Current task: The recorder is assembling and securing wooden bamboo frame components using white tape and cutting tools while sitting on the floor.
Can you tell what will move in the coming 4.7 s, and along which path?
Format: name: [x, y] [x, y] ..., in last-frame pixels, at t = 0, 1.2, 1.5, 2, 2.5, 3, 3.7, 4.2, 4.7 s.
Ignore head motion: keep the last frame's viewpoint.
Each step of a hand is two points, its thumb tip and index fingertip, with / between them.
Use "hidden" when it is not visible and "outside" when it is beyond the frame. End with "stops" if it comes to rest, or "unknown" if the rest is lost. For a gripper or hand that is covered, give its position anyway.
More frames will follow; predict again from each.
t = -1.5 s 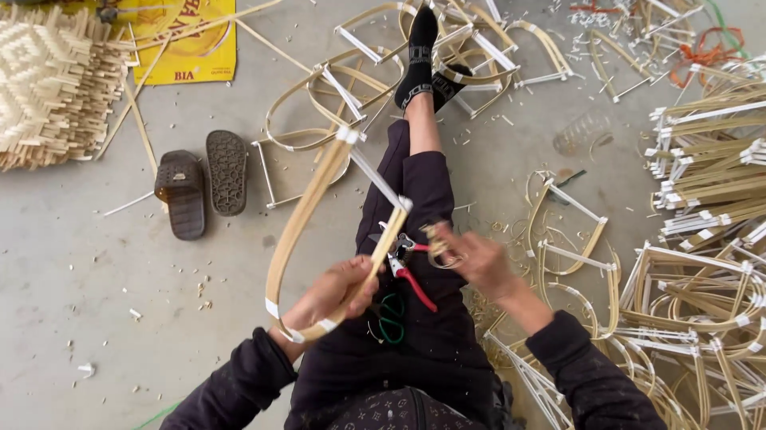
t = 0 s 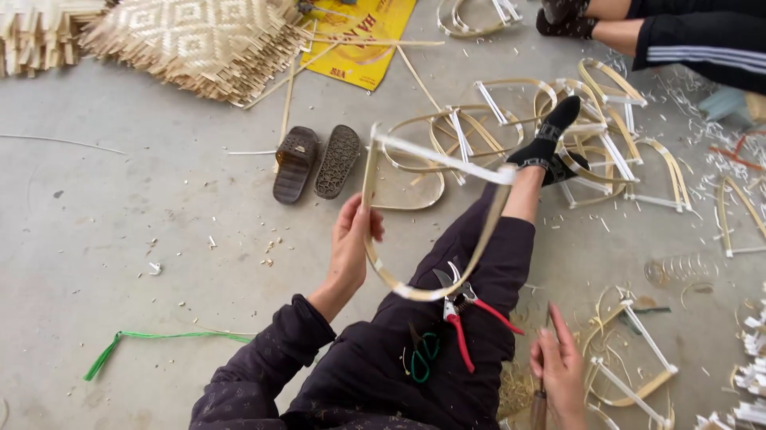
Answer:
U-shaped bamboo frame with white tape: [433, 213] [510, 249] [454, 258] [397, 221] [380, 221] [417, 232] [427, 312] [469, 395] [466, 402]
knife with wooden handle: [542, 376] [530, 355] [516, 361] [482, 385] [459, 403] [462, 414] [468, 428] [466, 428] [412, 408]
left hand: [364, 207]/[372, 198] [437, 268]/[472, 278] [399, 241]/[466, 270] [378, 249]/[383, 234] [407, 224]/[413, 220] [377, 208]/[383, 205] [430, 344]/[440, 353] [406, 368]/[417, 377] [405, 366]/[417, 379]
right hand: [545, 331]/[556, 306] [552, 306]/[521, 275] [533, 312]/[504, 309] [487, 332]/[465, 312] [468, 374]/[445, 352] [459, 371]/[456, 357] [458, 363]/[451, 342] [459, 386]/[464, 361] [412, 402]/[416, 368]

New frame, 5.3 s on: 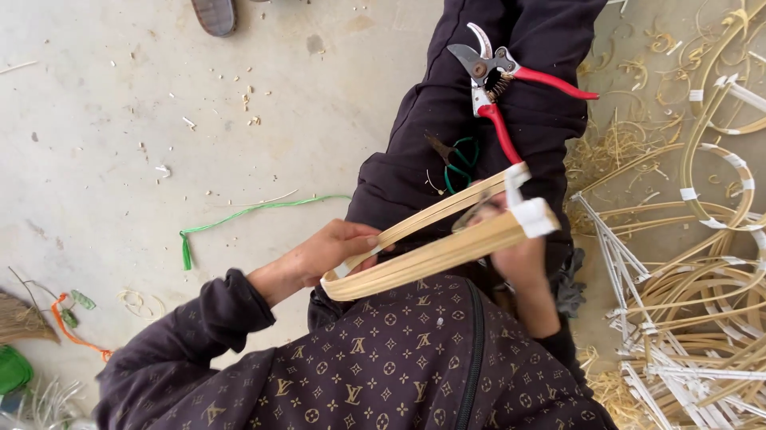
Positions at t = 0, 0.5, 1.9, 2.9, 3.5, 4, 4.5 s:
U-shaped bamboo frame with white tape: [443, 236] [517, 224] [441, 254] [508, 290] [510, 296] [460, 330] [443, 309]
knife with wooden handle: [500, 281] [435, 221] [509, 292] [441, 239] [441, 251] [442, 262] hidden
left hand: [376, 242]/[391, 251] [420, 201]/[436, 206] [376, 261]/[391, 264] [419, 222]/[436, 227] [417, 234]/[435, 242] [383, 258]/[404, 264] [367, 255]/[381, 260]
right hand: [480, 218]/[473, 207] [436, 226]/[437, 189] [474, 225]/[467, 212] [442, 243]/[444, 215] [440, 256]/[442, 221] [443, 267]/[438, 239] [478, 226]/[474, 211]

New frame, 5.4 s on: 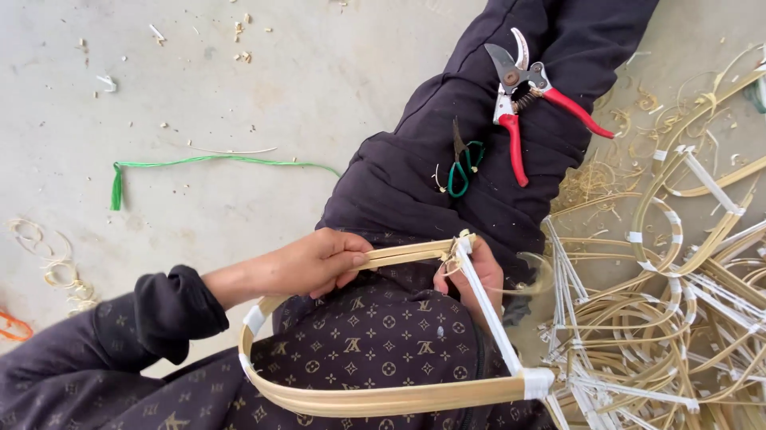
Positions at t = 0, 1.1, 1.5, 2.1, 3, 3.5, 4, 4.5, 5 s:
U-shaped bamboo frame with white tape: [389, 325] [410, 286] [434, 229] [503, 99] outside [578, 73] [486, 55] [560, 144] [579, 231]
knife with wooden handle: hidden [461, 261] [477, 206] [519, 211] [586, 218] [539, 208] [588, 193] [514, 270] [453, 209]
left hand: [365, 252]/[373, 268] [374, 234]/[383, 250] [396, 206]/[411, 210] [463, 161]/[480, 168] [447, 8]/outside [500, 92]/[520, 49] [448, 167]/[472, 161] [443, 120]/[471, 123] [456, 136]/[475, 143]
right hand: [451, 259]/[455, 244] [456, 233]/[456, 217] [461, 220]/[490, 186] [551, 160]/[569, 118] [619, 134]/[637, 95] [568, 107]/[526, 111] [640, 105]/[595, 67] [505, 206]/[490, 194] [454, 213]/[459, 185]

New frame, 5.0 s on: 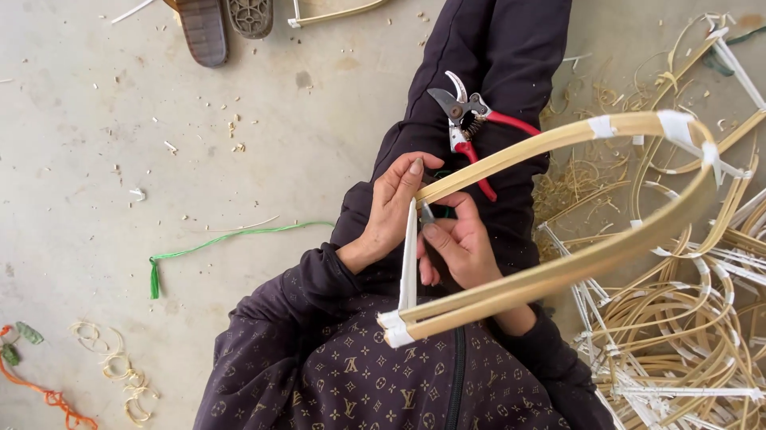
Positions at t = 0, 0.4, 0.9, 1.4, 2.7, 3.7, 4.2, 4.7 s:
U-shaped bamboo frame with white tape: [545, 221] [527, 219] [535, 268] [528, 282] [502, 283] [455, 329] [448, 340] [435, 319]
knife with wooden handle: [431, 225] [420, 230] [423, 237] [477, 236] [474, 231] [440, 260] [439, 267] [443, 253]
left hand: [416, 162]/[436, 165] [423, 170]/[442, 176] [415, 190]/[432, 193] [406, 198]/[423, 203] [394, 217]/[412, 225] [376, 255]/[401, 248] [360, 277]/[383, 266] [370, 276]/[390, 252]
right hand: [431, 227]/[432, 202] [422, 233]/[427, 198] [423, 244]/[422, 215] [472, 225]/[469, 218] [475, 224]/[477, 219] [441, 263]/[440, 245] [440, 268]/[434, 260] [446, 248]/[440, 237]

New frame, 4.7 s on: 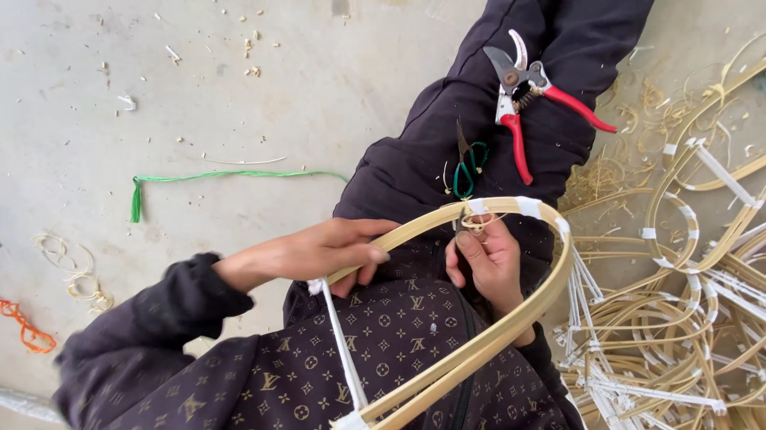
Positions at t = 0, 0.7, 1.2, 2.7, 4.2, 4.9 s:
U-shaped bamboo frame with white tape: [440, 308] [452, 302] [432, 301] [469, 229] [420, 250] [415, 252]
knife with wooden handle: [458, 239] [455, 226] [454, 230] [525, 255] [451, 239] [451, 218]
left hand: [379, 252]/[402, 228] [406, 229]/[433, 204] [383, 237]/[411, 215] [426, 225]/[444, 195] [422, 193]/[430, 194] [418, 193]/[426, 193]
right hand: [462, 234]/[458, 221] [454, 234]/[451, 199] [454, 232]/[450, 206] [534, 177]/[512, 162] [441, 214]/[439, 185] [446, 209]/[436, 185]

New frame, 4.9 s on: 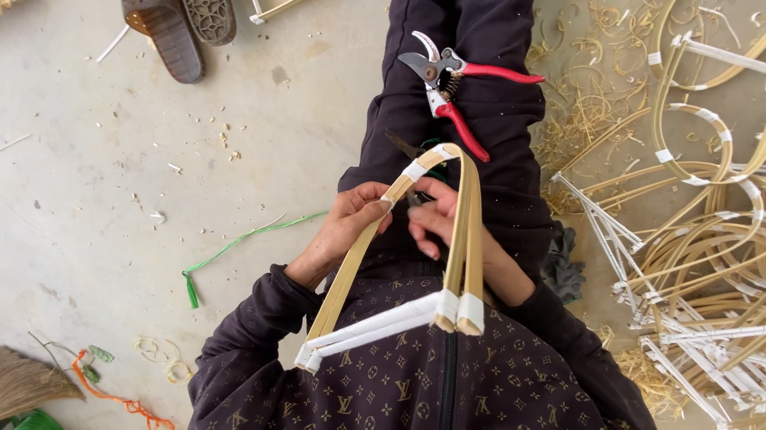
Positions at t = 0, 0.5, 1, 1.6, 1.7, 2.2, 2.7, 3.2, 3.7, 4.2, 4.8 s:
U-shaped bamboo frame with white tape: [405, 257] [410, 258] [406, 262] [406, 262] [398, 263] [401, 225] [435, 163] [439, 183] [428, 225] [418, 249] [414, 244]
knife with wooden handle: [425, 215] [421, 222] [413, 214] [428, 220] [428, 215] [419, 195] [423, 168] [425, 172] [420, 192] [438, 192] [442, 213]
left hand: [386, 203]/[398, 200] [387, 202]/[398, 198] [394, 202]/[406, 201] [389, 205]/[400, 202] [389, 205]/[402, 203] [383, 192]/[395, 189] [392, 172]/[402, 166] [403, 185]/[421, 177] [401, 197]/[418, 198] [406, 205]/[429, 196] [406, 190]/[426, 170]
right hand: [415, 208]/[402, 190] [409, 213]/[401, 190] [408, 215]/[407, 177] [414, 205]/[404, 190] [416, 203]/[404, 194] [413, 197]/[401, 189] [417, 179]/[417, 148] [419, 188]/[424, 154] [415, 202]/[413, 172] [428, 199]/[419, 180] [427, 212]/[431, 165]

